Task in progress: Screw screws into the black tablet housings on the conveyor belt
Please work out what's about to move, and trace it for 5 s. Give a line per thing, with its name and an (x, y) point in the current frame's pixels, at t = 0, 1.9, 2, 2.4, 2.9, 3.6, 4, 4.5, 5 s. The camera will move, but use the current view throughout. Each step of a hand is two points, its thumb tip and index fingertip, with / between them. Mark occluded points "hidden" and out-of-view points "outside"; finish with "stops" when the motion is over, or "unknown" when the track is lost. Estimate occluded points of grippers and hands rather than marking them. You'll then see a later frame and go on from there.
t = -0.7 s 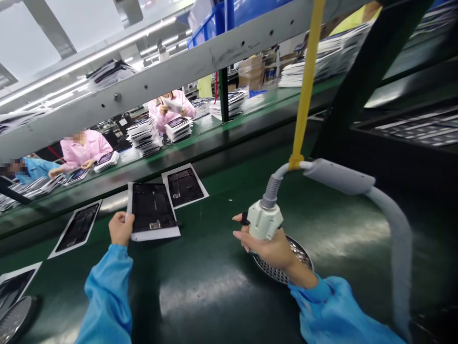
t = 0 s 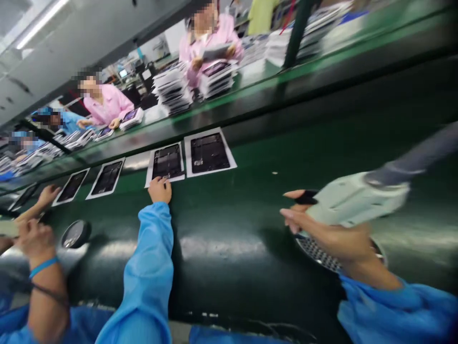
white electric screwdriver: (351, 203) hidden (286, 199) (305, 193) (424, 172) (417, 183) (410, 182) (403, 181) (400, 183)
black tablet housing on white sheet: (167, 162) (156, 164) stops
black tablet housing on white sheet: (209, 153) (204, 145) (207, 143) (253, 172) (255, 203) (262, 199) (269, 199) (270, 199) (266, 203)
left hand: (168, 181)/(167, 180) (186, 169)/(187, 170) (188, 168)/(188, 168) (227, 201)/(226, 202) (252, 240)/(251, 239) (253, 241)/(255, 237) (246, 233)/(249, 229) (229, 216)/(223, 209) (227, 219)/(222, 217)

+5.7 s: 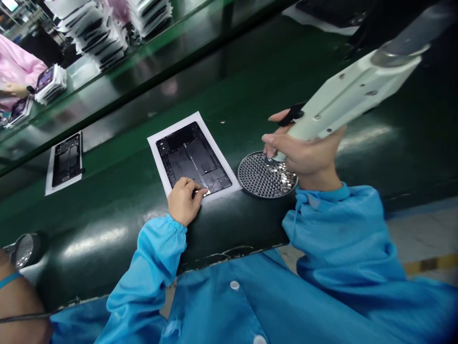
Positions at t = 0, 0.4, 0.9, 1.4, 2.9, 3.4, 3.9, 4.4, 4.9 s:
white electric screwdriver: (343, 100) (347, 103) (236, 137) (218, 156) (304, 115) (299, 117) (311, 115) (213, 141) (216, 158)
left hand: (205, 189)/(201, 189) (204, 196)/(204, 194) (203, 192)/(208, 187) (204, 193)/(209, 189) (200, 191)/(202, 184) (198, 192)/(199, 184) (195, 193)/(194, 186) (200, 194)/(201, 187) (201, 194)/(202, 186)
right hand: (260, 137)/(271, 123) (256, 146)/(266, 129) (195, 164)/(199, 153) (185, 178)/(191, 169) (244, 147)/(253, 134) (244, 147)/(252, 135) (245, 144)/(255, 132) (182, 169)/(184, 159) (184, 178)/(186, 165)

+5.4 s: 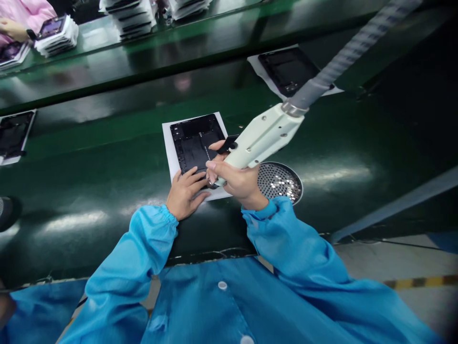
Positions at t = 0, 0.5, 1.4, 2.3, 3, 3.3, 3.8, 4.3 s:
white electric screwdriver: (262, 139) (266, 140) (257, 144) (246, 143) (241, 152) (232, 154) (215, 158) (206, 148)
black tablet housing on white sheet: (199, 149) (199, 148) (200, 147) (198, 151) (192, 155) (193, 148) (208, 136) (217, 146)
left hand: (208, 193)/(209, 182) (207, 192)/(209, 192) (206, 191)/(207, 191) (207, 192)/(206, 178) (208, 193)/(207, 177) (208, 191)/(206, 176) (201, 189)/(202, 174) (198, 185)/(203, 173)
right hand: (206, 162)/(212, 147) (206, 164)/(211, 150) (200, 168)/(208, 152) (204, 161)/(207, 150) (197, 171)/(203, 158) (193, 176)/(199, 163) (189, 174)/(198, 170) (185, 163)/(192, 159)

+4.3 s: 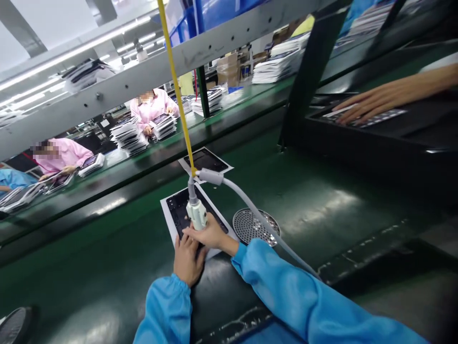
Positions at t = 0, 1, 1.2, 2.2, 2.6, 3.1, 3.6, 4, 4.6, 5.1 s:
white electric screwdriver: (196, 214) (287, 162) (289, 165) (268, 168) (271, 164) (274, 161) (277, 164) (273, 167) stops
black tablet housing on white sheet: (192, 216) (206, 219) (206, 219) (148, 190) (168, 190) stops
round perforated screw tray: (256, 227) (256, 227) (256, 227) (256, 227) (256, 227) (257, 228) (250, 214) (246, 214) (240, 202) (251, 222)
left hand: (204, 247)/(205, 234) (179, 246)/(174, 255) (180, 243)/(173, 251) (128, 198)/(121, 196) (204, 228)/(195, 206) (270, 250)/(263, 207) (264, 238)/(251, 199) (261, 229)/(245, 195) (253, 216)/(236, 189) (232, 208)/(226, 202)
right hand: (183, 229)/(189, 225) (262, 180)/(269, 173) (262, 181)/(271, 174) (256, 181)/(264, 176) (258, 175)/(264, 170) (260, 174)/(262, 168) (260, 178)/(264, 172) (255, 179)/(266, 175) stops

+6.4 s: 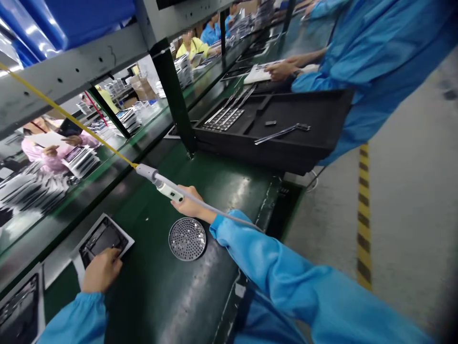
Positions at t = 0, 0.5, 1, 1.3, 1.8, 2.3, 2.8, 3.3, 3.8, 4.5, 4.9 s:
white electric screwdriver: (170, 191) (186, 187) (183, 187) (171, 207) (170, 211) (168, 214) (170, 214) (169, 214) (164, 222) (147, 254) (149, 240)
black tablet housing on white sheet: (104, 245) (121, 293) (114, 301) (106, 310) (108, 305) (107, 307) (103, 312) (114, 299) (113, 298) (112, 293) (114, 292)
left hand: (116, 258)/(122, 254) (177, 300)/(179, 290) (159, 304)/(166, 294) (154, 303)/(160, 292) (157, 305)/(164, 296) (148, 303)/(146, 302) (154, 293)/(156, 292) (161, 292)/(161, 292) (163, 299)/(168, 290) (167, 292)/(171, 280) (166, 291)/(170, 280)
right hand: (173, 201)/(172, 197) (178, 205)/(179, 198) (173, 207)/(175, 204) (155, 233)/(160, 225) (158, 236)/(157, 229) (156, 239)/(158, 232) (153, 242)/(157, 231) (153, 243)/(157, 232) (145, 255)/(151, 242) (134, 286)/(136, 278) (132, 274)/(136, 260)

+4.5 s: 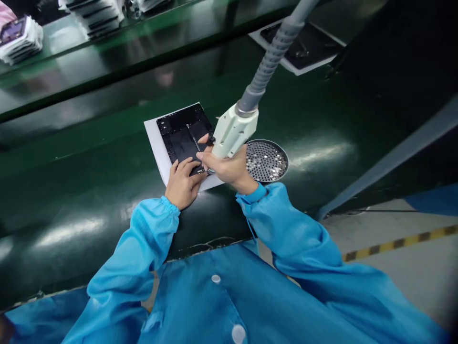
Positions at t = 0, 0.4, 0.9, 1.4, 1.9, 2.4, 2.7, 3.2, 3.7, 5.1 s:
white electric screwdriver: (233, 132) (263, 113) (308, 99) (295, 100) (292, 99) (288, 98) (280, 97) (281, 94) (308, 87) (218, 135)
right hand: (196, 154)/(201, 148) (209, 139)/(215, 130) (244, 121)/(254, 113) (238, 123)/(246, 117) (238, 125)/(244, 117) (240, 119)/(243, 113) (245, 116)/(244, 108) (234, 119)/(238, 112) (238, 115)/(245, 110) (187, 156)/(190, 149)

